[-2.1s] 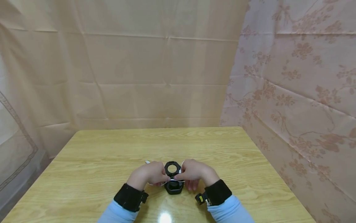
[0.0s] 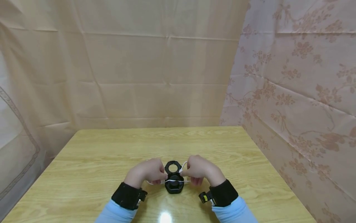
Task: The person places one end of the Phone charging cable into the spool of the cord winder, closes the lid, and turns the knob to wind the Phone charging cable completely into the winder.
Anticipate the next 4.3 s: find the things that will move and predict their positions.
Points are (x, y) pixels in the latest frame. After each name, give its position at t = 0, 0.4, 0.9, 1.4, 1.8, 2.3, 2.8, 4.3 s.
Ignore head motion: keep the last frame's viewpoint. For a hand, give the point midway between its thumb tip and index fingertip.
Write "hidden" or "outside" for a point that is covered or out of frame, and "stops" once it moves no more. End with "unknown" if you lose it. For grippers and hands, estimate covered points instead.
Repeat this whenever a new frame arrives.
white phone charging cable: (174, 181) (174, 180) (174, 180) (174, 181) (174, 182) (174, 183) (166, 183) (166, 183)
left hand: (165, 180) (165, 181) (166, 182) (166, 182) (165, 183) (164, 182) (166, 169) (172, 161)
right hand: (185, 177) (187, 180) (186, 181) (186, 182) (185, 181) (186, 180) (187, 168) (179, 184)

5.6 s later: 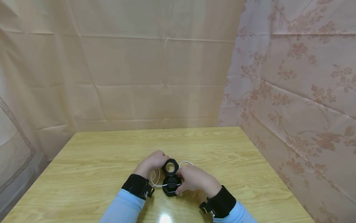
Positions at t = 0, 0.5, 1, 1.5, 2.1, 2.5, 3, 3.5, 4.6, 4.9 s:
left hand: (168, 161) (168, 159) (168, 161) (170, 172) (172, 182) (172, 184) (170, 173) (172, 178) (171, 186) (171, 185)
right hand: (178, 188) (176, 185) (179, 187) (180, 186) (180, 187) (180, 187) (181, 179) (178, 180) (179, 186) (179, 186)

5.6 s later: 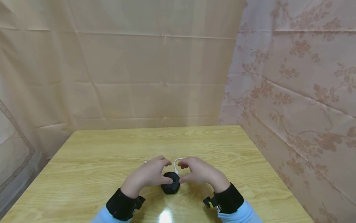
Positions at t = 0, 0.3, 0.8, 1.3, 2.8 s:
black cord winder: (171, 183) (172, 182) (173, 182) (174, 183) (166, 148)
white phone charging cable: (177, 160) (177, 160) (150, 166) (150, 165) (173, 161)
left hand: (172, 173) (175, 178) (175, 184) (175, 185) (169, 149)
right hand: (179, 172) (180, 174) (181, 178) (182, 178) (186, 142)

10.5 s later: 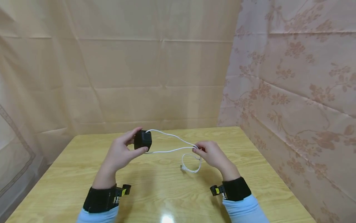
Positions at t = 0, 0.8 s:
black cord winder: (143, 141) (127, 137)
left hand: (145, 138) (131, 134)
right hand: (194, 152) (205, 146)

